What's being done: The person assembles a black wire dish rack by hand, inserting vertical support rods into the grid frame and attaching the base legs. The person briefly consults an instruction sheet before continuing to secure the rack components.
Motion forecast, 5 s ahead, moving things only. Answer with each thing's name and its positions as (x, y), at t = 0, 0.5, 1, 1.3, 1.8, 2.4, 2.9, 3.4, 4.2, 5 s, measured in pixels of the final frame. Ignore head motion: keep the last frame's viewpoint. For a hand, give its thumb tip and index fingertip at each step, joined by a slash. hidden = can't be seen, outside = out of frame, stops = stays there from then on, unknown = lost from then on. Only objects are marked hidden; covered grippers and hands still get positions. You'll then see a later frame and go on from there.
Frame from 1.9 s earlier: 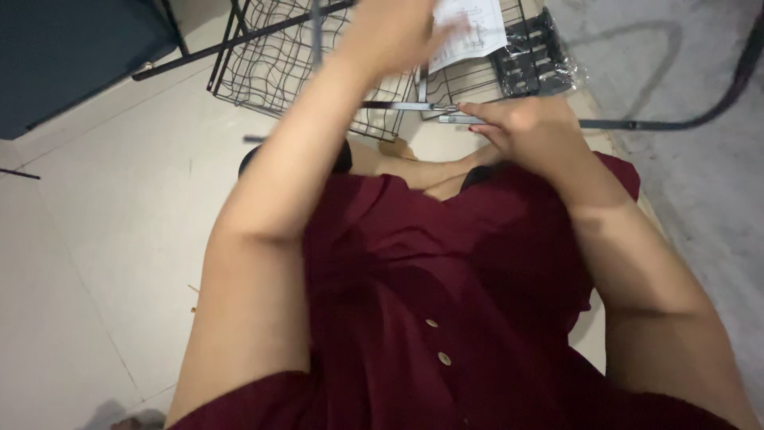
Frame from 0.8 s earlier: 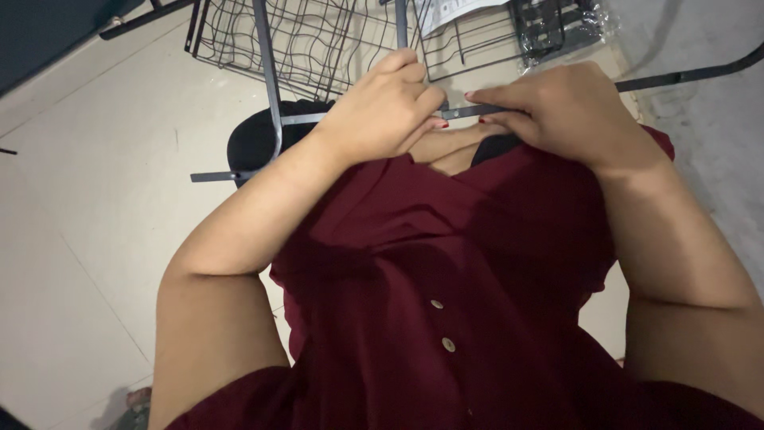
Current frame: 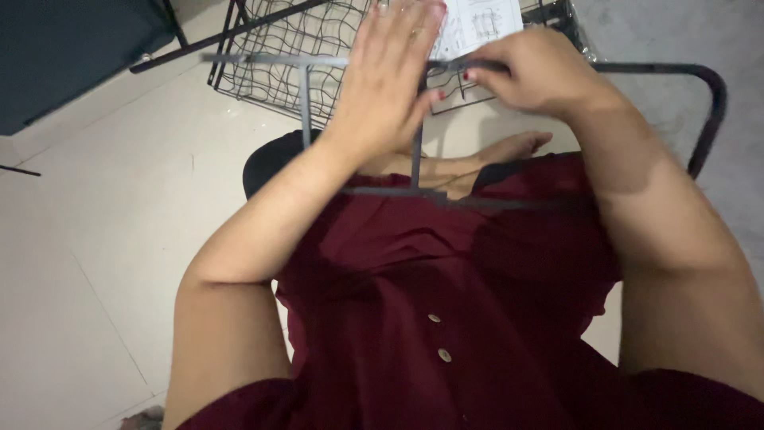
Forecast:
black metal leg frame with crossbars: (334, 125) (261, 155) (335, 155) (338, 150) (341, 153) (343, 164) (340, 147) (342, 149) (352, 133) (346, 143)
black U-shaped metal tube: (621, 125) (667, 222) (633, 175) (638, 162) (643, 158) (628, 184) (611, 172) (574, 171) (576, 168) (565, 160)
left hand: (457, 96)/(445, 40) (366, 77)/(354, 79) (451, 117)/(460, 103) (458, 109)/(470, 95) (464, 114)/(476, 97) (471, 135)/(482, 110) (462, 112)/(469, 95) (450, 125)/(457, 97) (430, 202)/(428, 189) (431, 207)/(426, 195)
right hand: (469, 77)/(471, 62) (541, 109)/(546, 93) (482, 123)/(483, 94) (487, 123)/(489, 92) (490, 121)/(484, 97) (497, 144)/(492, 117) (490, 125)/(501, 80) (454, 232)/(435, 210) (465, 220)/(450, 200) (459, 217)/(445, 199)

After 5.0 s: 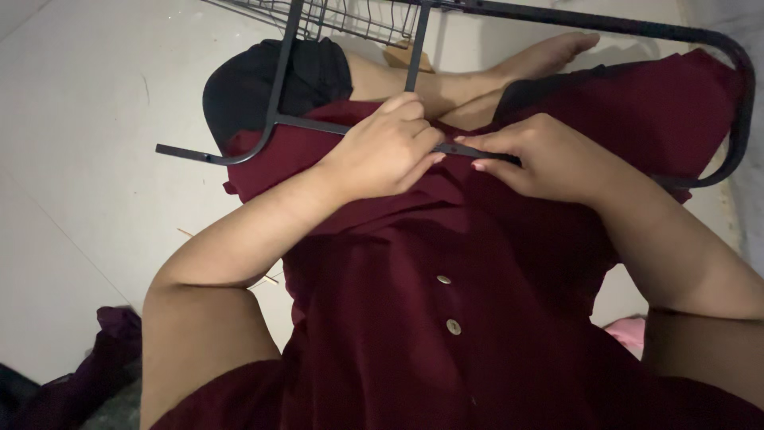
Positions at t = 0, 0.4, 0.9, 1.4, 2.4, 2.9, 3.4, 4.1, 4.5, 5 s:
black metal leg frame with crossbars: (328, 78) (322, 72) (330, 28) outside (356, 80) (344, 24) outside outside outside outside
black U-shaped metal tube: (627, 96) (627, 82) (708, 43) outside outside outside outside hidden hidden hidden
left hand: (440, 160)/(434, 144) (434, 152)/(434, 92) (432, 110)/(397, 92) (434, 68)/(402, 48) (506, 39)/(452, 4) unknown
right hand: (475, 172)/(459, 148) (471, 160)/(458, 135) (510, 130)/(521, 118) outside (674, 48)/(697, 22) (538, 82)/(549, 16) outside outside outside outside

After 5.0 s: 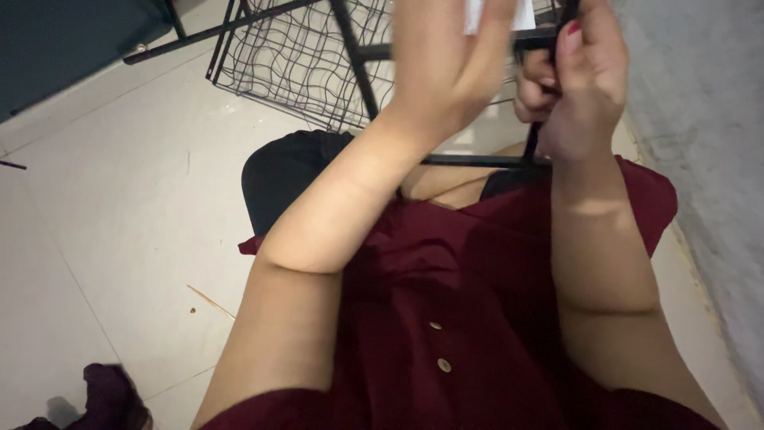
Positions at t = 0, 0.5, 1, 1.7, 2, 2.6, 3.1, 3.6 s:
black metal leg frame with crossbars: (460, 84) (454, 84) (468, 75) (498, 79) (496, 75) (382, 127) (301, 164) (284, 196)
black U-shaped metal tube: hidden hidden hidden hidden hidden hidden (602, 203) (575, 233)
left hand: outside/(494, 0) outside/(535, 16) outside/(592, 29) outside/(408, 20) outside/(430, 12) unknown
right hand: (582, 30)/(552, 4) (564, 42)/(569, 3) (596, 56)/outside (650, 21)/outside (649, 26)/outside (671, 30)/outside (538, 187)/(541, 175) (509, 228)/(517, 212)

